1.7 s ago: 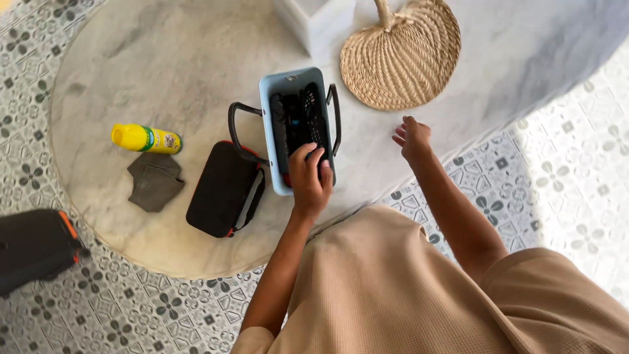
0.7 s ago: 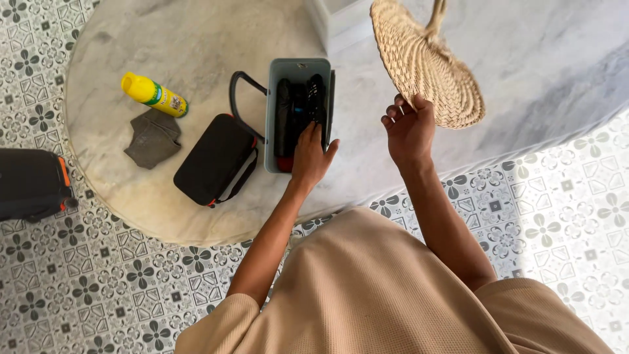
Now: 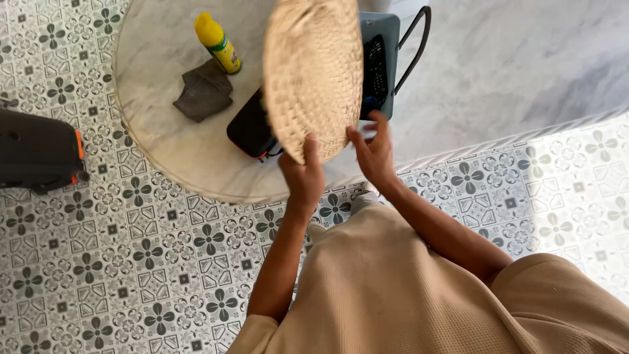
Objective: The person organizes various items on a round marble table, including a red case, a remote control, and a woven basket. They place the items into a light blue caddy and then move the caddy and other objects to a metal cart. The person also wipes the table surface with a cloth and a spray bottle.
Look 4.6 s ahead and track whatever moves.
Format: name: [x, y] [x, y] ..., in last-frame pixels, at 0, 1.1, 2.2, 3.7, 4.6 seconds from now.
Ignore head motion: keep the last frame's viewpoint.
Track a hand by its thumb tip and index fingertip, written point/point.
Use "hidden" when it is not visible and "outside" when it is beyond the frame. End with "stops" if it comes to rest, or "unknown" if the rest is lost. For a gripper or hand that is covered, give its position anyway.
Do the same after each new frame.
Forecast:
woven straw hand fan: [313, 77] [435, 37] [431, 45] [419, 44] [419, 44]
black zip case with red trim: [251, 128] [251, 128] [251, 128] [251, 128] [266, 126]
left hand: [317, 135]/[316, 134] [407, 48]/[416, 36] [383, 87]/[377, 69] [301, 121]/[301, 109] [254, 125]/[242, 135]
right hand: [347, 128]/[368, 115] [414, 95]/[413, 106] [416, 111]/[420, 95] [325, 142]/[324, 136] [269, 116]/[290, 129]

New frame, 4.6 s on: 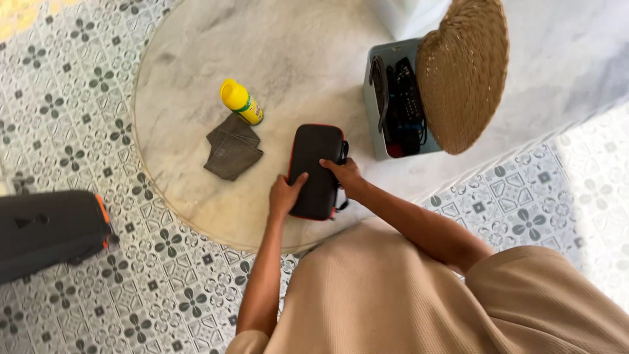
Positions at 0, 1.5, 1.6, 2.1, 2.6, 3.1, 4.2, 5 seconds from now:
woven straw hand fan: [462, 77] [462, 77] [462, 77] [462, 77] [500, 73] [471, 75] [233, 327] [10, 311]
black zip case with red trim: [316, 171] [413, 71] [407, 71] [436, 79] [443, 89] [431, 101] outside outside
light blue caddy with black handles: [398, 100] [410, 88] [402, 90] [428, 95] [449, 100] [445, 105] outside outside
left hand: [307, 174]/[289, 182] [442, 111]/[424, 101] [438, 117]/[421, 104] [405, 146]/[406, 138] [440, 122]/[425, 96] [421, 113]/[416, 130] outside outside
right hand: [319, 161]/[337, 165] [414, 54]/[417, 46] [412, 53]/[415, 45] [460, 112]/[461, 101] [565, 83]/[537, 75] [475, 80]/[460, 97] [235, 320]/[269, 324] [23, 298]/[59, 298]

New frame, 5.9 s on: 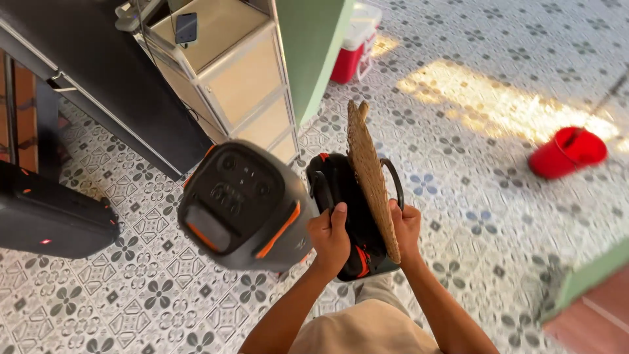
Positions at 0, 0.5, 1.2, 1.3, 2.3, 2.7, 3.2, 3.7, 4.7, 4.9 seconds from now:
woven straw hand fan: [371, 185] [366, 58] outside outside outside outside hidden hidden hidden hidden
black zip case with red trim: [345, 211] [353, 91] outside outside outside outside outside hidden hidden hidden
light blue caddy with black handles: [355, 222] [361, 101] outside outside outside outside outside outside hidden hidden
left hand: [339, 201]/[335, 240] [348, 83]/[353, 118] outside outside [282, 1]/outside outside/[260, 8] [286, 180]/[281, 177] [303, 252]/[296, 255] [245, 264]/[225, 264] [235, 261]/[215, 258]
right hand: [386, 200]/[394, 230] [383, 86]/[390, 110] outside outside outside outside [286, 127]/[281, 126] [279, 228]/[266, 229] [247, 231]/[244, 222] [240, 227]/[238, 217]

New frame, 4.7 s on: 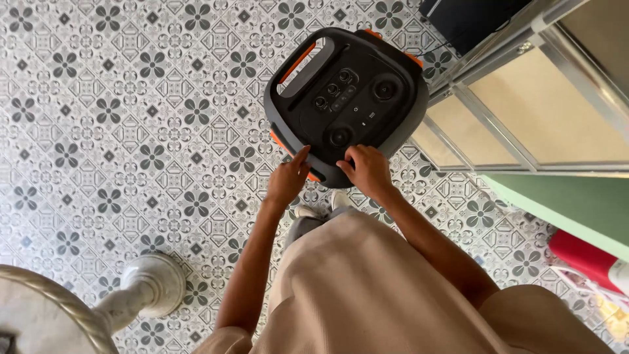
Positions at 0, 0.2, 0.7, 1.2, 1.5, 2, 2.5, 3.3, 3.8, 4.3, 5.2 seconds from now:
left hand: [308, 167]/[309, 148] [310, 159]/[313, 139] [327, 171]/[326, 146] [258, 191]/[252, 180] [180, 245]/[174, 242] outside outside outside outside outside outside
right hand: [339, 166]/[348, 162] [341, 159]/[352, 155] [359, 154]/[369, 149] [306, 158]/[309, 154] [226, 180]/[229, 177] [155, 297]/[159, 292] outside outside outside outside outside

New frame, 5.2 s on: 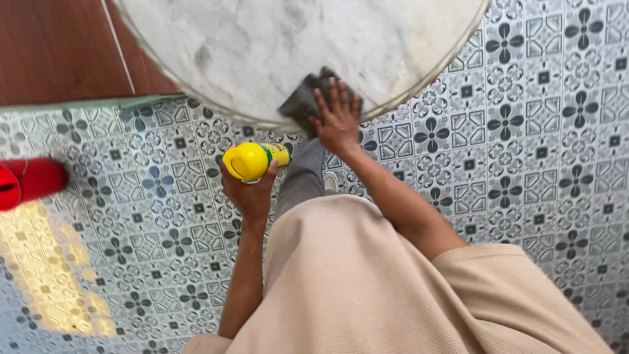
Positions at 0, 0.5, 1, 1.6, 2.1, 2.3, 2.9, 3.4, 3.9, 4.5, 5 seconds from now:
yellow spray can: [255, 160] [209, 202] [142, 176] [64, 100] [55, 61] [72, 18] outside outside outside outside hidden
dark grey cloth: [318, 100] [278, 133] [188, 16] [174, 58] [145, 16] [191, 51] [225, 9] [237, 10] [237, 10] [237, 10] hidden
translucent white mini drawer box: hidden hidden hidden hidden outside outside outside outside outside [119, 90] [76, 301]
left hand: [277, 158]/[232, 148] [221, 199]/[178, 198] [137, 173]/[87, 155] [36, 91]/outside [27, 39]/outside outside outside outside outside [188, 60]/[201, 73] [142, 258]/[150, 270]
right hand: [314, 117]/[320, 88] [264, 150]/[274, 117] [156, 35]/outside [132, 66]/[136, 35] [105, 8]/outside [148, 43]/[150, 19] outside outside outside [188, 135]/[228, 129] [70, 317]/[105, 315]

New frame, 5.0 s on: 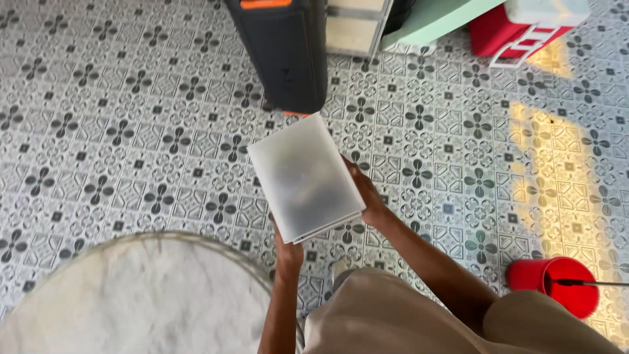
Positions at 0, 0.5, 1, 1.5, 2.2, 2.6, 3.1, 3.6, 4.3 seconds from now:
translucent white mini drawer box: [306, 178] [307, 125] [319, 66] outside outside outside outside outside outside
left hand: [274, 208]/[290, 195] [262, 139]/[266, 130] [277, 68]/[284, 70] outside outside outside outside outside outside
right hand: [351, 168]/[331, 161] [359, 125]/[342, 134] [362, 71]/[350, 77] outside/[351, 4] outside outside outside outside outside

